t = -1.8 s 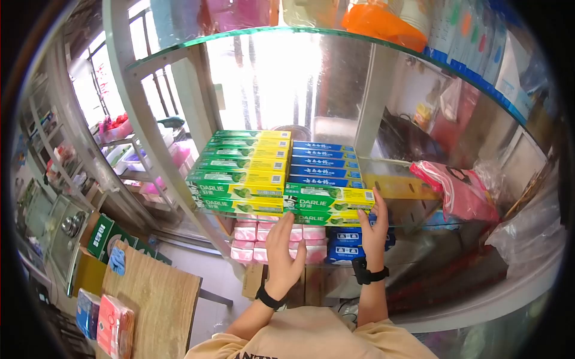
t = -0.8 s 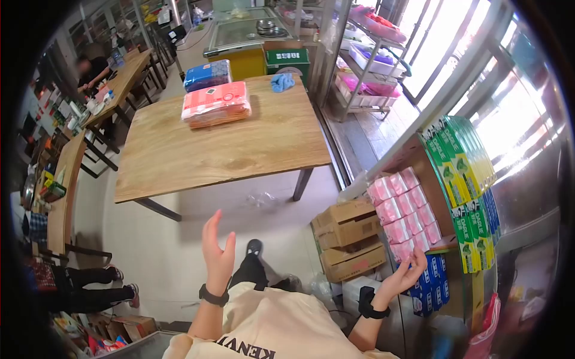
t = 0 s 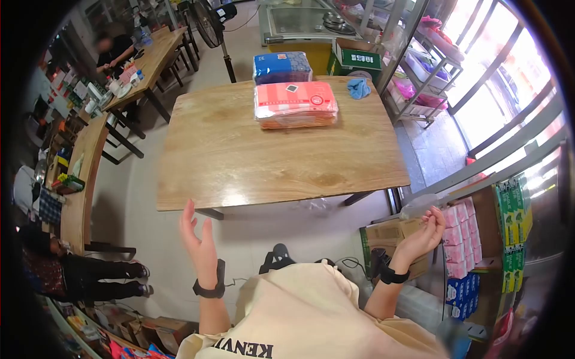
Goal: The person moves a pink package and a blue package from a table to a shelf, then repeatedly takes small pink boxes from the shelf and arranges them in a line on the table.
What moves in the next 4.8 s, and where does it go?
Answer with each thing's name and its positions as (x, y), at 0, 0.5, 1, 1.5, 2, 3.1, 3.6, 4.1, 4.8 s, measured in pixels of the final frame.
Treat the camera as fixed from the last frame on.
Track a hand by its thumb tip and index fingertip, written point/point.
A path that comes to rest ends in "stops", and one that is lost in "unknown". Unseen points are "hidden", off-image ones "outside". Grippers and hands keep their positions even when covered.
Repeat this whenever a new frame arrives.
large pink striped package: (296, 104) (296, 104) (296, 104) (294, 104) (291, 137) (348, 208) (443, 298) (482, 335) (519, 312)
left hand: (207, 221)/(191, 201) (201, 186)/(192, 171) (244, 98)/(240, 106) (260, 100)/(262, 106) (247, 133)/(248, 141) (279, 182)/(283, 184) (423, 265)/(421, 261) (467, 314)/(473, 293) (511, 300)/(525, 276)
right hand: (432, 216)/(430, 209) (403, 156)/(400, 150) (353, 105)/(357, 110) (333, 104)/(331, 108) (336, 139)/(336, 146) (403, 266)/(399, 259) (437, 352)/(438, 345) outside outside

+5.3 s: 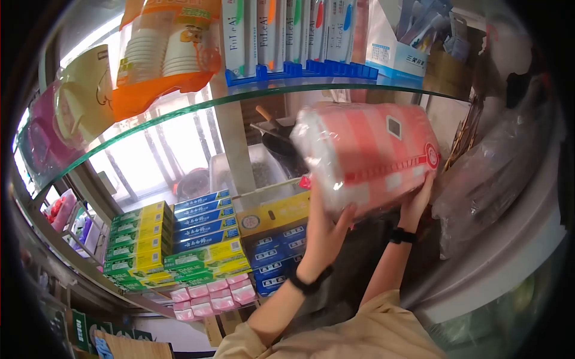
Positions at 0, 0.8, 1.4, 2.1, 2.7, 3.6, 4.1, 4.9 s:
large pink striped package: (368, 154) (357, 163) stops
left hand: (353, 209)/(321, 176) (326, 280)/(313, 250) unknown
right hand: (431, 174)/(427, 163) (376, 197)/(382, 185) (280, 294)/(275, 274) unknown

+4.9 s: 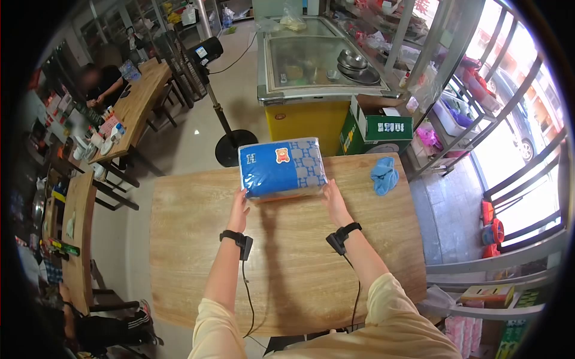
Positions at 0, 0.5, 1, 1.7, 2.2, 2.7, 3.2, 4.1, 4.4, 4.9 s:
large blue package with bear sticker: (282, 168) (294, 272) (300, 321) (375, 343) hidden hidden hidden hidden hidden hidden
left hand: (246, 189)/(244, 186) (246, 306)/(252, 295) (252, 349)/(254, 333) outside/(319, 354) unknown
right hand: (333, 180)/(326, 180) (345, 293)/(341, 282) (346, 349)/(340, 337) outside unknown

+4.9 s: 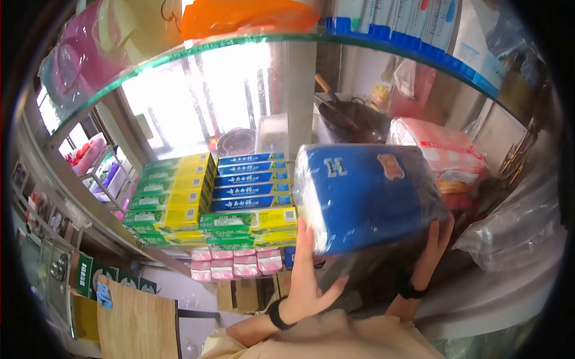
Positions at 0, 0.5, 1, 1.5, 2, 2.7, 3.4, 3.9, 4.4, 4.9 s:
large blue package with bear sticker: (368, 199) (363, 188) (362, 187) (348, 163) (319, 175) (319, 175) (319, 175) (319, 175) (319, 175) hidden
small pink box: (201, 271) (201, 271) (201, 271) (201, 271) (201, 271) (201, 271) (196, 286) (205, 341) outside hidden
left hand: (345, 277)/(309, 227) (341, 246)/(298, 199) (354, 281)/(335, 250) (353, 254)/(328, 211) (248, 304)/(223, 286) (195, 289)/(190, 280) (186, 298)/(183, 290) (197, 356)/(199, 352) outside unknown
right hand: (434, 223)/(443, 209) (418, 214)/(443, 198) (371, 244)/(395, 221) (368, 216)/(385, 195) (310, 272)/(309, 267) (208, 288)/(212, 278) (202, 290)/(199, 286) (206, 339)/(206, 338) outside unknown

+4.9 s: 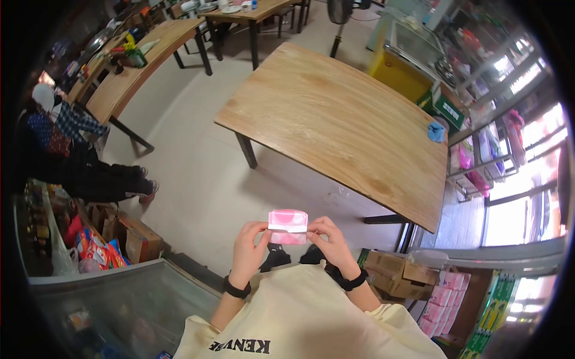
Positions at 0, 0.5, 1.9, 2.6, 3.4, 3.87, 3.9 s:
small pink box: (287, 226) (252, 156) (167, 77) (203, 39) (255, 39) (286, 39) (287, 39)
left hand: (270, 233)/(268, 227) (232, 164)/(231, 158) (151, 72)/(153, 71) (194, 33)/(193, 35) (251, 28)/(253, 31) (275, 30)/(281, 35) (276, 30)/(282, 35)
right hand: (308, 235)/(306, 229) (271, 158)/(268, 155) (172, 70)/(173, 75) (205, 31)/(207, 33) (251, 35)/(254, 36) (285, 33)/(292, 35) (286, 34)/(293, 35)

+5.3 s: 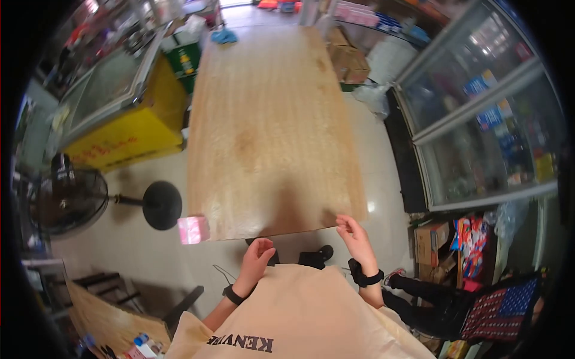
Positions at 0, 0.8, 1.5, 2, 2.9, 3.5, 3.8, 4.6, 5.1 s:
left hand: (273, 249)/(271, 244) (436, 240)/(436, 222) (461, 165)/(459, 152) (450, 131)/(445, 123) (428, 73)/(422, 65) (389, 22)/(383, 16) (378, 14)/(373, 11) (356, 8)/(350, 11) (352, 14)/(352, 17)
right hand: (339, 229)/(340, 217) (440, 258)/(439, 253) (482, 186)/(476, 184) (465, 135)/(458, 133) (452, 80)/(444, 82) (416, 31)/(409, 33) (401, 20)/(396, 24) (366, 12)/(361, 14) (362, 12)/(360, 14)

